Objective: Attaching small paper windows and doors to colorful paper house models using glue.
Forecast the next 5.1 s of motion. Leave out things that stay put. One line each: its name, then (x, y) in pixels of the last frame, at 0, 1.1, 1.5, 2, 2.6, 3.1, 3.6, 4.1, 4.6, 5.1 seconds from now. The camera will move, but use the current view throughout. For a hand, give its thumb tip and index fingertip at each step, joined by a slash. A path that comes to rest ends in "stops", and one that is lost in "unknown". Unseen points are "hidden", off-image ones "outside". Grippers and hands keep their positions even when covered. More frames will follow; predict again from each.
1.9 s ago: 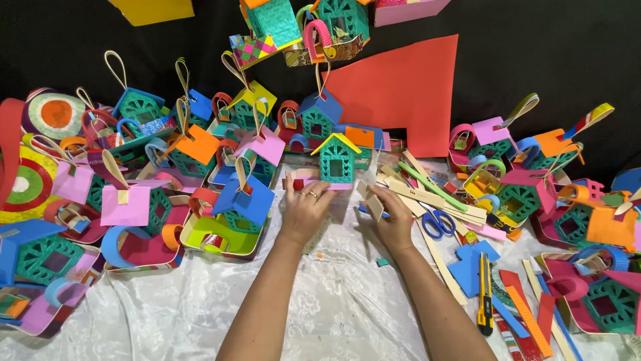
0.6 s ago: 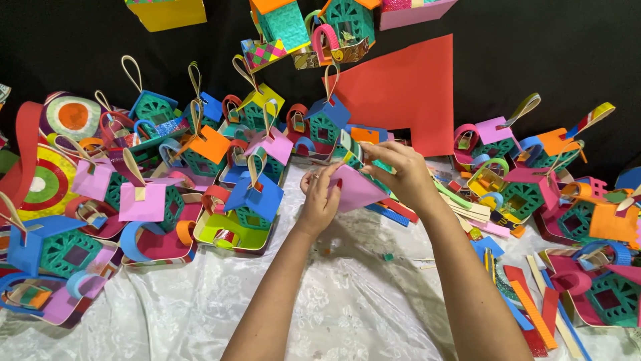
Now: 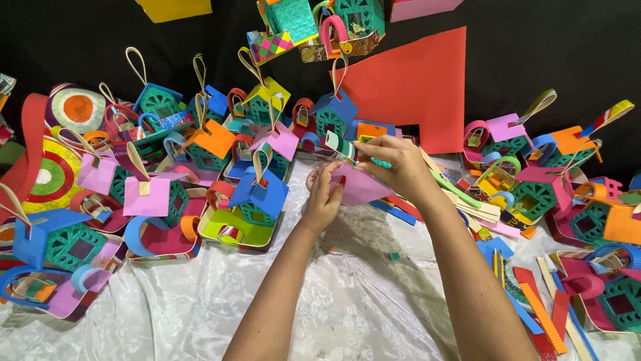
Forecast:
left hand: (341, 185)/(341, 165) (344, 182)/(344, 165) (343, 181)/(344, 165) (342, 183)/(344, 164) (353, 181)/(341, 165) stops
right hand: (356, 167)/(354, 149) (354, 168)/(352, 148) (352, 167)/(350, 147) (351, 166)/(350, 148) (350, 168)/(348, 148) (351, 168)/(351, 146) (363, 162)/(360, 148) (382, 176)/(373, 171) (383, 179)/(370, 175) (385, 179)/(372, 176)

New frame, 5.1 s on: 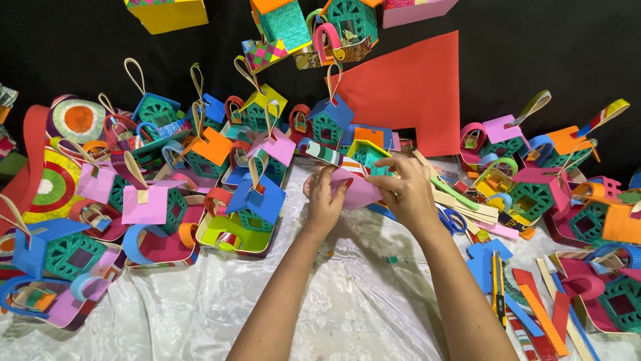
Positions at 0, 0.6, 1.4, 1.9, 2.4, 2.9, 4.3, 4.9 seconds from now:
teal paper house with yellow roof and pink base: (361, 173) (366, 175) (367, 175) (359, 171) (345, 180) (349, 185) stops
left hand: (349, 183)/(336, 168) (360, 188)/(352, 175) (359, 187)/(354, 180) (349, 192)/(346, 181) (342, 207)/(349, 199) (351, 222)/(344, 203) (340, 215)/(336, 198) (341, 214)/(337, 197)
right hand: (381, 183)/(368, 180) (375, 187)/(371, 177) (372, 186)/(376, 180) (371, 192)/(375, 184) (378, 197)/(380, 194) (376, 210)/(374, 200) (371, 209)/(364, 202) (361, 205)/(363, 199)

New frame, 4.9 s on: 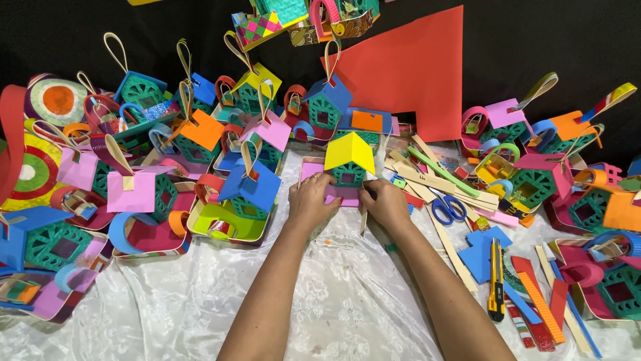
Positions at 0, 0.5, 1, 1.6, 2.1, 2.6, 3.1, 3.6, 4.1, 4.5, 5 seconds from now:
teal paper house with yellow roof and pink base: (346, 172) (346, 173) (347, 168) (345, 163) (346, 162) (349, 159) (346, 156) stops
left hand: (338, 201)/(334, 184) (339, 202)/(329, 182) (338, 204)/(334, 178) (332, 193)/(331, 176) (324, 192)/(325, 180) (321, 194)/(327, 182) (320, 189)/(324, 181) (314, 184)/(317, 176) (320, 182)/(326, 170) (317, 175)/(322, 161) (333, 183)/(331, 162)
right hand: (359, 193)/(361, 186) (369, 192)/(364, 185) (370, 190)/(368, 181) (371, 195)/(363, 179) (367, 207)/(361, 195) (359, 193)/(362, 189) (357, 188)/(358, 185) (359, 182)/(360, 178) (361, 176)/(363, 170) (371, 181)/(371, 159) (372, 179)/(372, 161)

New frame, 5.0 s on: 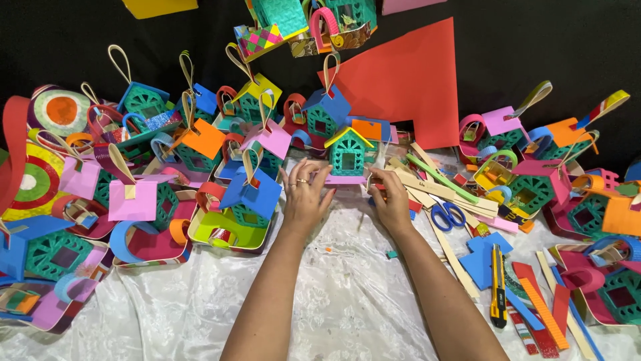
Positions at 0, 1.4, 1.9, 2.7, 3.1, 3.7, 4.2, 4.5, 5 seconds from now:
left hand: (333, 189)/(331, 168) (334, 190)/(337, 189) (319, 186)/(327, 166) (320, 188)/(324, 168) (320, 190)/(322, 169) (319, 184)/(320, 168) (320, 183)/(322, 167) (324, 184)/(327, 168) (327, 187)/(332, 172)

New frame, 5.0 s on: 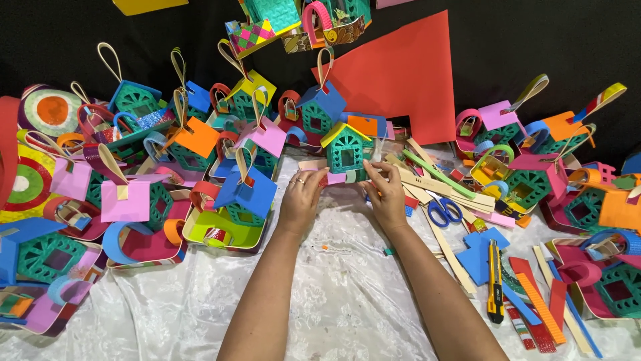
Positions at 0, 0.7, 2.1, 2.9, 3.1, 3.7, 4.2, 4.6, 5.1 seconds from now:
teal paper house with yellow roof and pink base: (344, 156) (343, 156) (343, 159) (342, 160) (345, 157) (344, 156) (342, 164) stops
bunch of red and blue strips: (410, 205) (410, 205) (410, 205) (410, 205) (410, 205) (410, 205) (410, 205) (414, 234) (438, 256)
left hand: (323, 184)/(328, 169) (320, 186)/(326, 171) (307, 193)/(313, 168) (325, 198)/(315, 173) (313, 189)/(312, 166) (313, 191)/(313, 171) (320, 199)/(314, 181) (328, 204)/(321, 196) (363, 226)/(348, 205)
right hand: (362, 180)/(365, 158) (361, 182)/(359, 164) (359, 185)/(363, 168) (355, 193)/(358, 176) (367, 182)/(372, 162) (372, 185)/(372, 161) (391, 193)/(388, 185) (403, 217)/(404, 203) (408, 224)/(413, 214)

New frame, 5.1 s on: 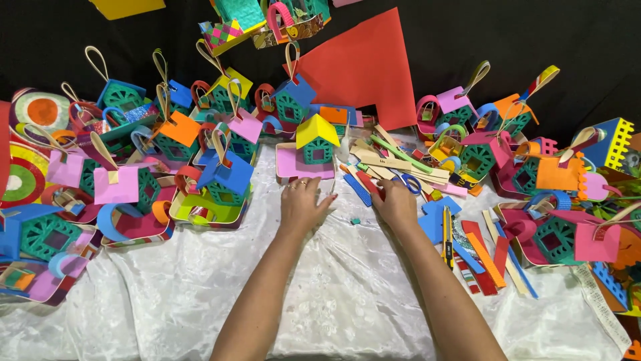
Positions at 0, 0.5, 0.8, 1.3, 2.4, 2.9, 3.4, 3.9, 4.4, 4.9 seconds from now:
bunch of red and blue strips: (364, 187) (361, 164) (359, 168) (344, 171) (344, 132) (345, 127) (370, 105) hidden hidden hidden
left hand: (331, 196)/(319, 179) (323, 198)/(331, 185) (326, 201)/(331, 192) (327, 201)/(332, 190) (337, 179)/(338, 172) (337, 185)/(337, 175) (331, 183)/(333, 162) (334, 183)/(329, 168) (327, 183)/(327, 178) (326, 182)/(325, 179)
right hand: (373, 194)/(377, 186) (379, 187)/(376, 177) (366, 194)/(373, 189) (363, 196)/(369, 190) (352, 191)/(361, 184) (368, 199)/(373, 186) (398, 177)/(404, 166) (399, 168)/(406, 161) (399, 163)/(403, 160) (397, 165)/(399, 162)

